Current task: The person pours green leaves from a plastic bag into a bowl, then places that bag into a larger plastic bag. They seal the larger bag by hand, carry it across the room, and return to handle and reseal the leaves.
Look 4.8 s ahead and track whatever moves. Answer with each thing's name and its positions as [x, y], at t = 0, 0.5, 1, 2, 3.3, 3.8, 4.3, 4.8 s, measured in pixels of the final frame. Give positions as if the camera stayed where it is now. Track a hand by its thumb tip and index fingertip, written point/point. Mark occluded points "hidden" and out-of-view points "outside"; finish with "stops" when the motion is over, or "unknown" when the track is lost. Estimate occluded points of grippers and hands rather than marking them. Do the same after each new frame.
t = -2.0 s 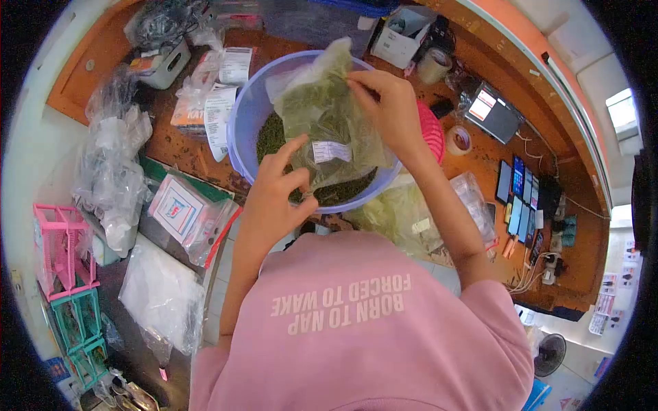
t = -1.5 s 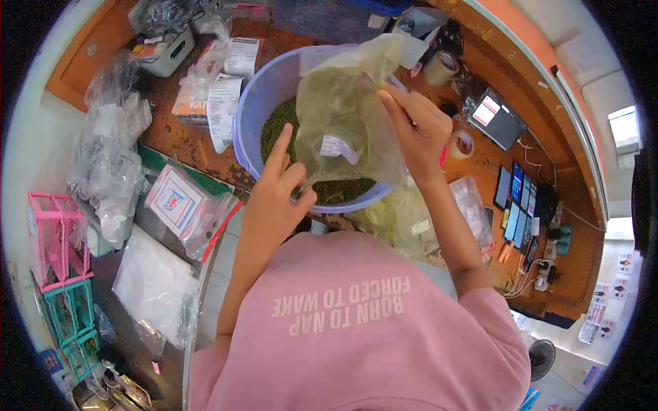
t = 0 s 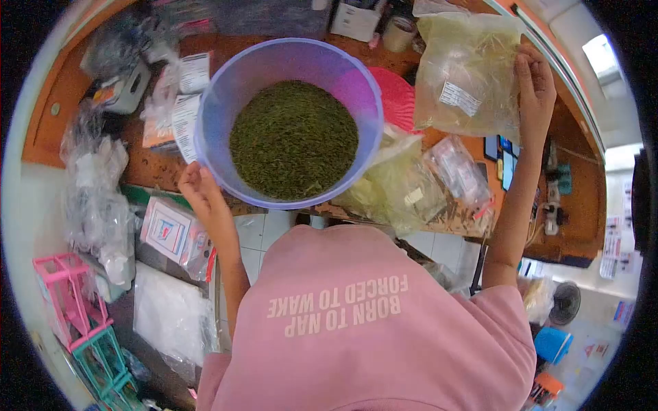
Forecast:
translucent blue plastic bowl: [290, 123] [288, 124] [275, 111] stops
empty green-stained labeled plastic bag: [468, 74] [399, 165] stops
labeled plastic bag of green leaves: hidden hidden hidden hidden [401, 298] [418, 314] [463, 335] [503, 282]
large clear plastic bag: [437, 275] [437, 275] [437, 275] [437, 275] [426, 299] [437, 302] [429, 295] [429, 295]
left hand: [202, 172]/[194, 164] [201, 146]/[197, 144] [190, 109]/[191, 116] [411, 270]/[424, 248] [408, 304]/[407, 301] [404, 302]/[403, 297] [472, 215]/[483, 204] [473, 203]/[478, 198]
right hand: [520, 59]/[516, 49] [398, 160]/[401, 143] [355, 100]/[359, 98] [502, 311]/[497, 274] [415, 307]/[417, 312] [424, 321]/[422, 319] [465, 343]/[459, 347] [511, 307]/[510, 310]

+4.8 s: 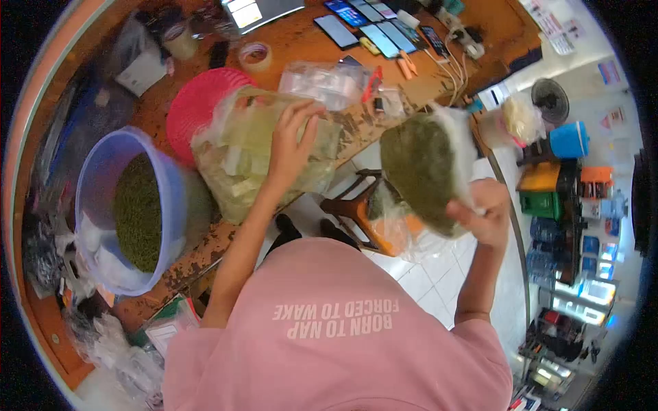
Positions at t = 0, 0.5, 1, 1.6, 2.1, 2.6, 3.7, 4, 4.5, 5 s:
labeled plastic bag of green leaves: [424, 170] [262, 163] [264, 158] [253, 176] [253, 200] [252, 202] [250, 199] stops
left hand: [316, 120]/[320, 110] [242, 156]/[230, 129] [236, 150]/[230, 137] [231, 216]/[230, 212] [249, 254]/[246, 254] [242, 237]/[239, 242] [241, 235]/[244, 227] [242, 240]/[248, 230] [247, 242]/[253, 234] [253, 238]/[255, 233]
right hand: [460, 190]/[463, 193] [284, 146]/[297, 133] [277, 121]/[288, 110] [304, 181]/[299, 183] [285, 229]/[269, 230] [287, 231]/[281, 231] [274, 234]/[265, 232] [275, 233]/[279, 228] [274, 224]/[279, 219] [266, 210]/[262, 209]

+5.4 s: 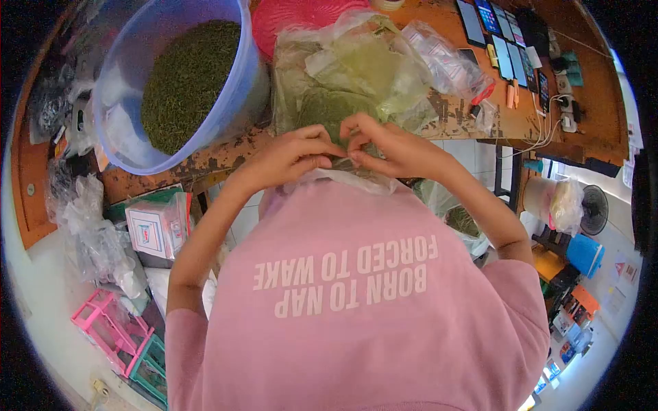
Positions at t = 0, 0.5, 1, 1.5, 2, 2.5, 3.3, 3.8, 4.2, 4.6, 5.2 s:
labeled plastic bag of green leaves: [334, 123] [345, 121] [343, 117] [344, 124] [345, 128] [356, 105] [159, 68] [125, 75] [130, 60] [82, 79] [132, 86]
left hand: [328, 164]/[341, 154] [317, 151]/[316, 146] [344, 131]/[324, 124] [307, 120]/[294, 129] [334, 113]/[319, 117] [286, 89]/[292, 111] [87, 139]/[114, 119] [146, 93]/[70, 129] [107, 100]/[60, 100] [70, 91]/[35, 98] [75, 113]/[79, 114]
right hand: [355, 157]/[347, 138] [375, 147]/[378, 132] [349, 129]/[363, 125] [383, 126]/[388, 133] [353, 113]/[365, 117] [418, 91]/[416, 105] unknown

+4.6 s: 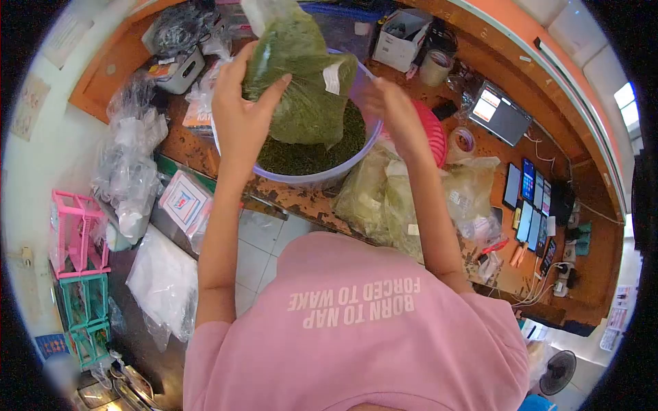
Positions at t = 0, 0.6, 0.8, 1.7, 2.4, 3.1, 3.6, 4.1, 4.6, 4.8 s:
labeled plastic bag of green leaves: [298, 82] [293, 107] [292, 109] [293, 117] [293, 116] [287, 114] [293, 118] [288, 116] [289, 120] [285, 121]
left hand: [282, 77]/[257, 45] [257, 86]/[245, 84] [261, 94]/[242, 97] [247, 122]/[235, 108] [263, 140]/[261, 125] [253, 140]/[245, 133] [246, 110]/[240, 108] [233, 120]/[231, 116] [232, 118]/[232, 111] [229, 118]/[228, 110]
right hand: [378, 77]/[368, 82] [322, 86]/[329, 88] [324, 92]/[336, 85] [342, 84]/[349, 86] [335, 112]/[344, 115] [324, 67]/[331, 62] [345, 134]/[355, 125] [344, 86]/[344, 82] [353, 108]/[357, 102] [336, 106]/[341, 102]

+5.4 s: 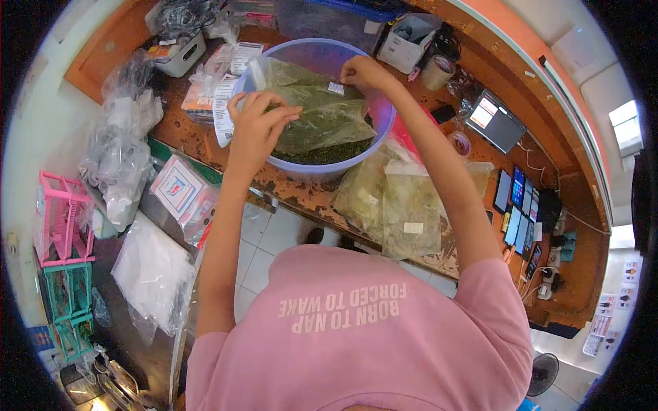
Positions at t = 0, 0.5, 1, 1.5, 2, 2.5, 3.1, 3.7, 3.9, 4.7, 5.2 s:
labeled plastic bag of green leaves: [314, 108] [315, 110] [311, 95] [316, 101] [317, 93] [321, 71] [333, 64] [435, 92] [479, 130] [411, 197] [411, 197]
left hand: [290, 119]/[297, 111] [284, 128]/[292, 119] [286, 120]/[289, 111] [278, 129]/[279, 121] [275, 120]/[277, 110] [268, 97]/[271, 83] [214, 73]/[225, 62] [225, 104]/[223, 94] [233, 115]/[229, 103] [239, 102]/[250, 114] [237, 86]/[247, 101]
right hand: [342, 81]/[342, 76] [344, 89]/[345, 88] [346, 54]/[347, 52] [359, 46]/[365, 43] [340, 55]/[344, 48] [375, 46]/[374, 38] [399, 36]/[401, 37] [494, 79]/[495, 73] [530, 138]/[534, 126] [386, 116]/[385, 127] [388, 110]/[380, 121]

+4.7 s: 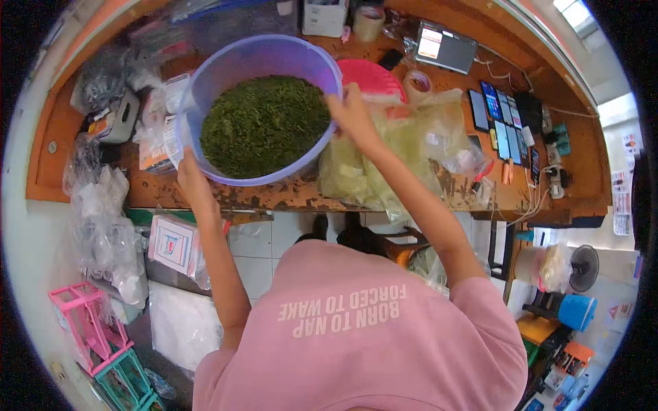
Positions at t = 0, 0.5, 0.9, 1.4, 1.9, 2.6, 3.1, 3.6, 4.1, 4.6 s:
translucent blue plastic bowl: [262, 110] [262, 106] [257, 96] [263, 110] stops
large clear plastic bag: [430, 267] [430, 267] [430, 267] [430, 267] [430, 267] [465, 278] [470, 281] [455, 297] [470, 300] [456, 297]
plastic bag of green leaves: [463, 280] [463, 280] [463, 280] [463, 280] [463, 280] [463, 280] [465, 280] [441, 289] [451, 302] [484, 312]
left hand: [183, 143]/[200, 148] [176, 128]/[193, 136] [178, 128]/[194, 141] [173, 133]/[171, 137] [433, 240]/[442, 212] [455, 259]/[445, 264] [428, 302]/[421, 303] [430, 320]/[425, 319] [433, 292]/[424, 293] [422, 282]/[411, 287]
right hand: [331, 89]/[336, 99] [331, 82]/[329, 96] [327, 80]/[330, 98] [364, 89]/[350, 110] [471, 225]/[453, 201] [450, 276]/[451, 277] [445, 278]/[443, 280] [425, 293]/[428, 293] [444, 306]/[441, 305] [494, 330]/[490, 325]

